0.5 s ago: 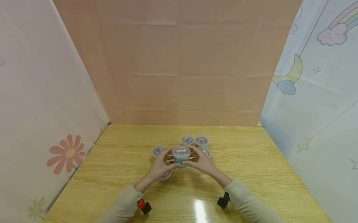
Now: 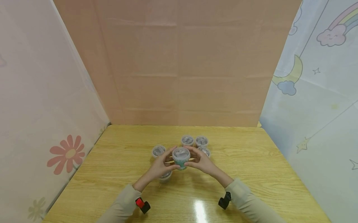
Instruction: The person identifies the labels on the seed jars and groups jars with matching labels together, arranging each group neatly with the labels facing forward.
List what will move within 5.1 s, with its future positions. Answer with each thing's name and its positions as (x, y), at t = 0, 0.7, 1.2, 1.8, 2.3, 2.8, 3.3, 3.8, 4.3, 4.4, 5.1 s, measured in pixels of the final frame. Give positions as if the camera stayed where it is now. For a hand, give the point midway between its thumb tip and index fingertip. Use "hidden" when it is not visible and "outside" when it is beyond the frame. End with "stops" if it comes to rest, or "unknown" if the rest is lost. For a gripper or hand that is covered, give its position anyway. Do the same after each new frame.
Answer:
seed jar with green label: (181, 158) (180, 157) (181, 158) (180, 156) (180, 156) (177, 155) stops
left hand: (180, 158) (181, 158) (181, 158) (180, 157) (177, 154) (175, 154) stops
right hand: (187, 157) (186, 157) (187, 157) (186, 155) (186, 154) (184, 153) (183, 153) stops

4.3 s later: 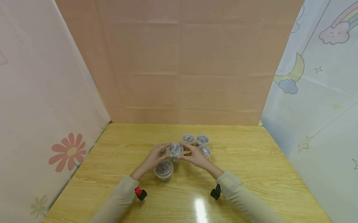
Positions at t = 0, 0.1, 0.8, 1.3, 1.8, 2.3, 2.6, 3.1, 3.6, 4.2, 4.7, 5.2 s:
left hand: (174, 151) (174, 151) (174, 152) (175, 152) (174, 152) (174, 153) (175, 153) (174, 151) (173, 151) (171, 153) (170, 156) (167, 161)
right hand: (181, 151) (181, 151) (181, 152) (181, 152) (181, 152) (181, 152) (181, 152) (180, 153) (181, 154) (179, 157) (178, 161) (176, 165)

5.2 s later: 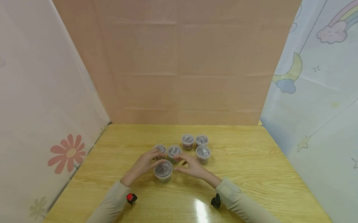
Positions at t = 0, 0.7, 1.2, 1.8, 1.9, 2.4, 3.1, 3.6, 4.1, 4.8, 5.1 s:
wide clear lidded seed jar: (163, 171) (163, 171) (164, 170) (164, 171) (164, 171) (166, 170) (171, 170) (175, 169) (180, 166) (182, 162) (183, 163)
left hand: (166, 162) (164, 166) (166, 169) (166, 171) (166, 171) (168, 170) (172, 169) (177, 168) (178, 163) (180, 162) (181, 161)
right hand: (176, 166) (174, 169) (172, 170) (172, 169) (172, 169) (174, 169) (178, 167) (183, 166) (187, 164) (190, 162) (191, 162)

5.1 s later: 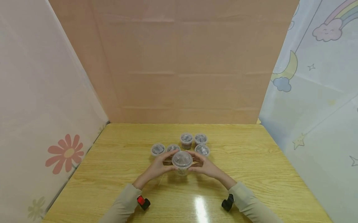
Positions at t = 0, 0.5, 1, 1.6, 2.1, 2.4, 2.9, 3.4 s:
left hand: (180, 161) (181, 159) (182, 161) (184, 165) (184, 167) stops

